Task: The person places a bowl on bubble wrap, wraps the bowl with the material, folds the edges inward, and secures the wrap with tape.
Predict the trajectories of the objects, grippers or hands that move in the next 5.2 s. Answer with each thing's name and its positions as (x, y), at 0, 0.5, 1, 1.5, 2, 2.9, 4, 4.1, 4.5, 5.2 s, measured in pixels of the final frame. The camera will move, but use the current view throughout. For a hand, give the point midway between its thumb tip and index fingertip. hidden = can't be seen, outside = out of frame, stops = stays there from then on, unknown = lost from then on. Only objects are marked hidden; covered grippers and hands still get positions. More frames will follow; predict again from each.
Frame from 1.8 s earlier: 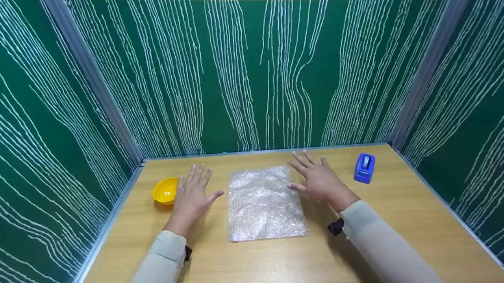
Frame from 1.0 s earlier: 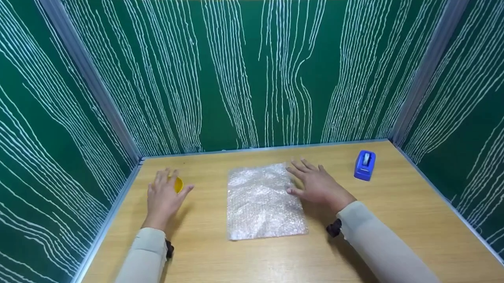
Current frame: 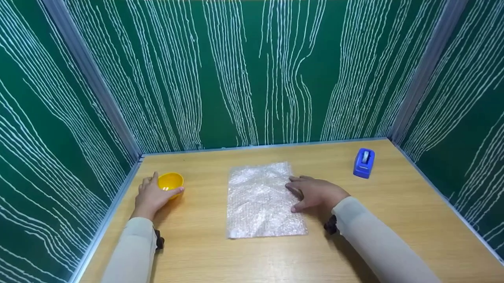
yellow bowl: (170, 185) (169, 185) (173, 183) (195, 177) (226, 176) (256, 184) (260, 188) stops
left hand: (179, 178) (180, 182) (185, 183) (206, 178) (239, 175) (268, 183) (273, 189) stops

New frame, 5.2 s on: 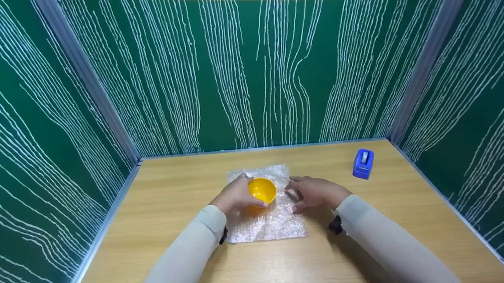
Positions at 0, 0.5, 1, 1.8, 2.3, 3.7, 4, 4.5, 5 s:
left hand: (271, 191) (270, 191) (271, 192) (271, 192) (271, 191) (270, 187) (265, 182) stops
right hand: (298, 199) (303, 211) (308, 224) (309, 225) (308, 217) (292, 192) (285, 186) (277, 183) (274, 183)

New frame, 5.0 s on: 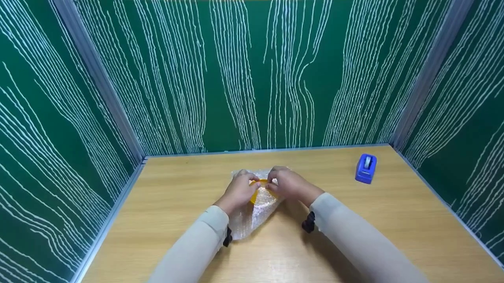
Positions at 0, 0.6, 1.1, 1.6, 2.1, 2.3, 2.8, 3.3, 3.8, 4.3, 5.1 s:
right hand: (277, 185) (280, 182) (296, 171) (300, 172) (297, 173) (297, 175) (300, 173) (297, 167) (293, 161) (283, 171) (279, 194)

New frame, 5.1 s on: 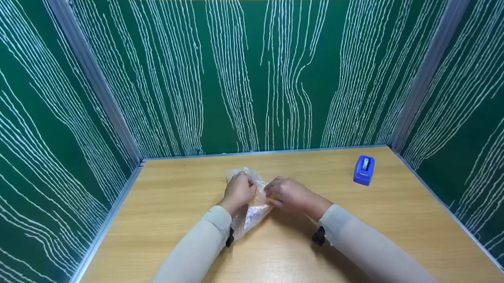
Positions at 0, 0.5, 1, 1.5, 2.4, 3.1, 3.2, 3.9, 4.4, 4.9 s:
left hand: (265, 186) (260, 182) (246, 178) (235, 171) (241, 179) (246, 172) (247, 172) (260, 177) (273, 190) (274, 196)

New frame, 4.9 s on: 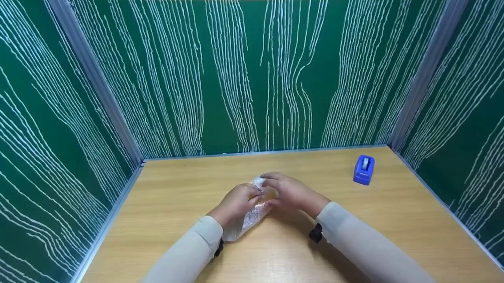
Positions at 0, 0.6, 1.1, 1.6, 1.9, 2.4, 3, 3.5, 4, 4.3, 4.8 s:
bubble wrap sheet: (255, 208) (253, 207) (249, 206) (248, 206) (248, 206) (248, 206) (249, 205) (251, 202) (255, 197) stops
left hand: (274, 196) (270, 198) (256, 200) (243, 215) (240, 220) (243, 219) (243, 215) (246, 205) (255, 193) (259, 189) (259, 188)

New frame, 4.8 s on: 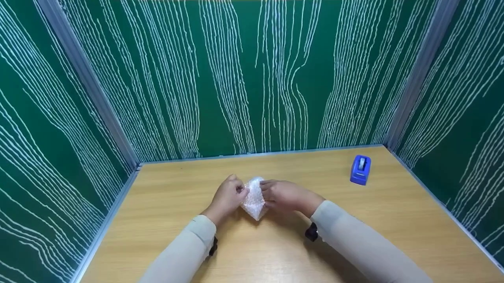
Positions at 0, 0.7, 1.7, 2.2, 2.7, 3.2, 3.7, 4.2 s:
left hand: (257, 190) (257, 190) (267, 202) stops
right hand: (275, 202) (267, 201) (268, 201) (278, 184) (320, 161) (359, 157) (378, 166) (378, 169)

